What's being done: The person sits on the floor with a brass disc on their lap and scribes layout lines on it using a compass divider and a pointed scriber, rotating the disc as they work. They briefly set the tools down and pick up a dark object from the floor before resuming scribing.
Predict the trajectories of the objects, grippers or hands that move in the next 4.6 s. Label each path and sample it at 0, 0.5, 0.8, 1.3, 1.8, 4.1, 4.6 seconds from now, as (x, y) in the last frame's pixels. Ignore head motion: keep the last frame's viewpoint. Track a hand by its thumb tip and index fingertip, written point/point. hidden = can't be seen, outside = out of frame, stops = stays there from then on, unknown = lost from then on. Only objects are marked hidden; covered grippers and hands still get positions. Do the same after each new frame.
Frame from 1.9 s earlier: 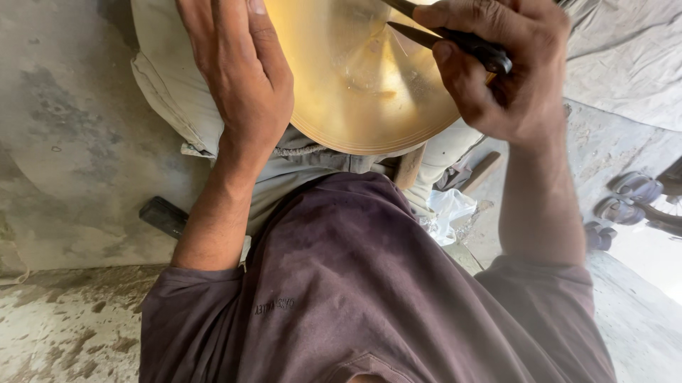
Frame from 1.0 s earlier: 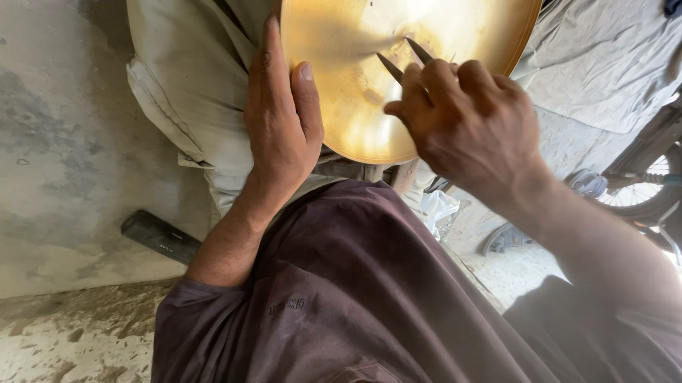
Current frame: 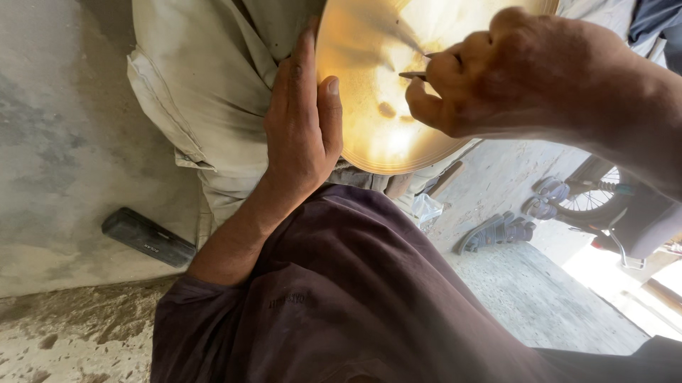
round brass disc: (418, 55) (417, 59) (418, 63) (424, 61) (431, 111) stops
black metal compass divider: (428, 70) (466, 53) (449, 77) (434, 49) (556, 112) hidden hidden
black tool case: (149, 237) (149, 237) (149, 237) (149, 237) (149, 237) (124, 175) (124, 178)
right hand: (460, 64)/(471, 59) (468, 70)/(486, 29) (464, 77)/(485, 103) (451, 57)/(478, 56) (533, 93)/(545, 70) unknown

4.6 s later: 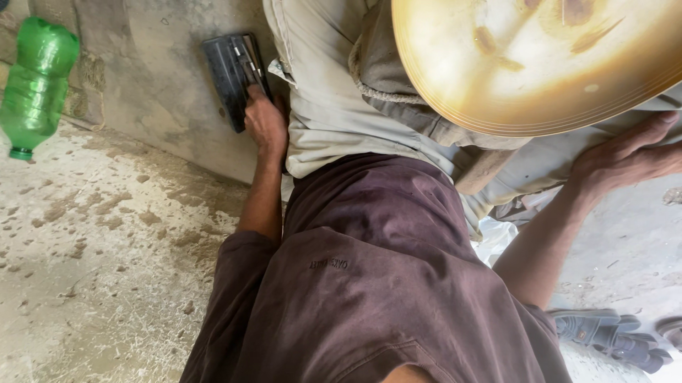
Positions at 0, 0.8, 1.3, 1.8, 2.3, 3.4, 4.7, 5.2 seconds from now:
round brass disc: (538, 37) (538, 37) (538, 37) outside outside outside (530, 7) outside
pointed scriber with wooden handle: (252, 66) (450, 132) (606, 107) (639, 44) (587, 58) (572, 76) (654, 134) (562, 73)
left hand: (270, 82)/(254, 78) (387, 150)/(399, 117) outside outside outside outside (387, 79)/(362, 21) outside

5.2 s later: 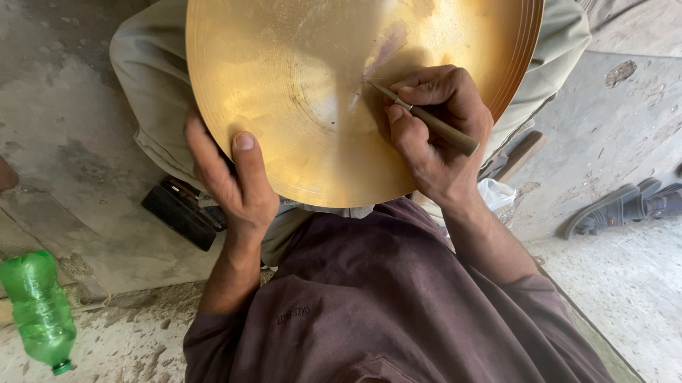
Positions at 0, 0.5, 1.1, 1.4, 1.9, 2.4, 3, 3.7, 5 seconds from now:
pointed scriber with wooden handle: (423, 116) (420, 117) (414, 126) (413, 135) (446, 93) (443, 74) (437, 95) (490, 115) (459, 92)
left hand: (244, 137)/(213, 96) (242, 144)/(220, 99) (239, 144)/(219, 98) (240, 144)/(223, 101) (239, 144)/(224, 103) (238, 147)/(224, 112) (236, 150)/(220, 108) (202, 123)/(180, 97) (231, 151)/(218, 105)
right hand: (407, 107)/(414, 106) (400, 108)/(411, 107) (399, 119)/(404, 120) (394, 130)/(403, 126) (416, 83)/(422, 76) (416, 62)/(426, 63) (409, 82)/(421, 85) (462, 95)/(465, 85) (442, 83)/(432, 73)

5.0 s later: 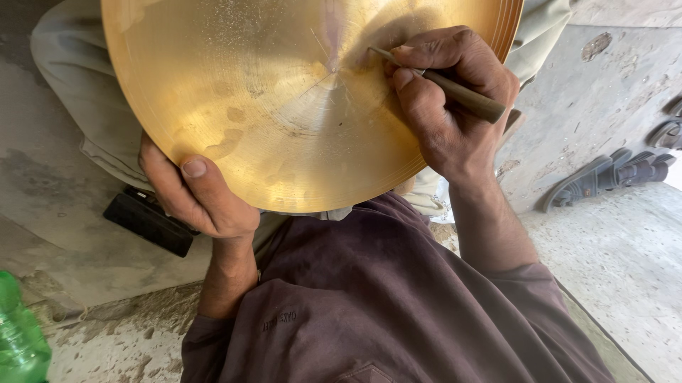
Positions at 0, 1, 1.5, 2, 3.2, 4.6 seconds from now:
round brass disc: (325, 72) (327, 75) (331, 73) (332, 63) (332, 66) (337, 65)
pointed scriber with wooden handle: (437, 81) (428, 110) (440, 112) (534, 125) (440, 83) (423, 120)
left hand: (189, 161)/(170, 108) (193, 161)/(168, 109) (187, 145)/(150, 100) (184, 139)/(114, 98) (219, 153)/(198, 115) (224, 153)/(190, 110)
right hand: (418, 71)/(406, 61) (407, 101)/(399, 96) (417, 97)/(407, 97) (511, 100)/(513, 94) (419, 74)/(419, 67) (397, 112)/(397, 110)

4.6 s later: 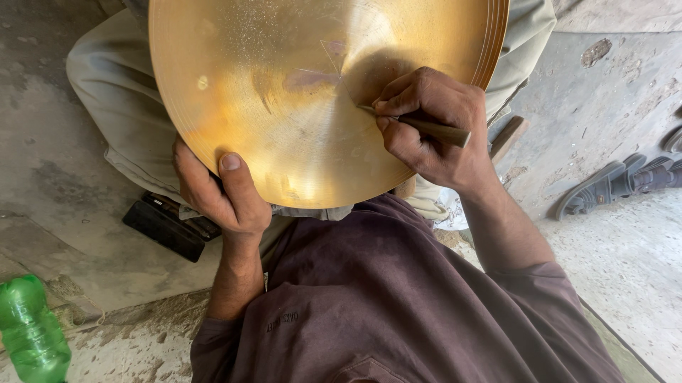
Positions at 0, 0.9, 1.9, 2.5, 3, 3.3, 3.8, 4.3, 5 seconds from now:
round brass disc: (335, 74) (335, 70) (321, 78) stops
pointed scriber with wooden handle: (416, 122) (514, 132) (421, 95) (409, 113) (403, 128) (397, 135) (435, 124) (546, 131) (418, 97)
left hand: (231, 157)/(202, 118) (249, 173)/(182, 133) (202, 149)/(175, 103) (202, 150)/(171, 103) (204, 150)/(172, 103) (206, 149)/(175, 101) (188, 136)/(153, 87) (177, 125)/(107, 116) (205, 143)/(121, 123)
right hand: (391, 115)/(391, 113) (492, 111)/(496, 110) (400, 86)/(401, 85) (392, 105)/(392, 100) (379, 119)/(381, 113) (377, 126)/(377, 121) (414, 115)/(408, 109) (528, 109)/(536, 105) (395, 85)/(397, 80)

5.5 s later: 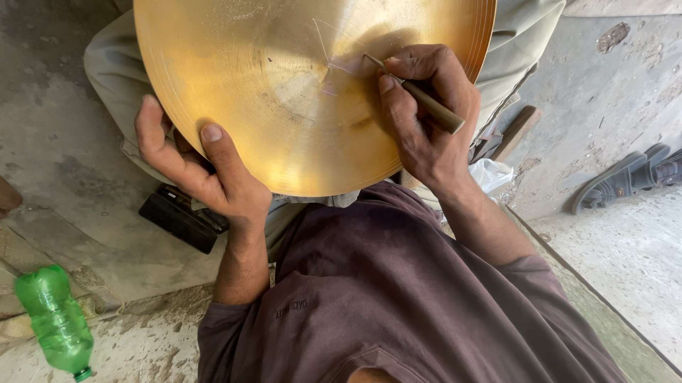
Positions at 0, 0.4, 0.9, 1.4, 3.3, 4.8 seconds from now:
round brass disc: (323, 66) (324, 64) (325, 64) (331, 66) (336, 83) (336, 83)
pointed scriber with wooden handle: (415, 91) (407, 103) (396, 121) (478, 108) (516, 143) hidden
left hand: (206, 133)/(150, 101) (206, 133)/(150, 102) (207, 133)/(153, 101) (201, 122)/(171, 87) (169, 182)/(164, 126) (267, 143)/(259, 123)
right hand: (395, 79)/(400, 78) (386, 93)/(395, 92) (370, 113)/(374, 107) (451, 90)/(453, 87) (499, 137)/(470, 127) (587, 126)/(602, 122)

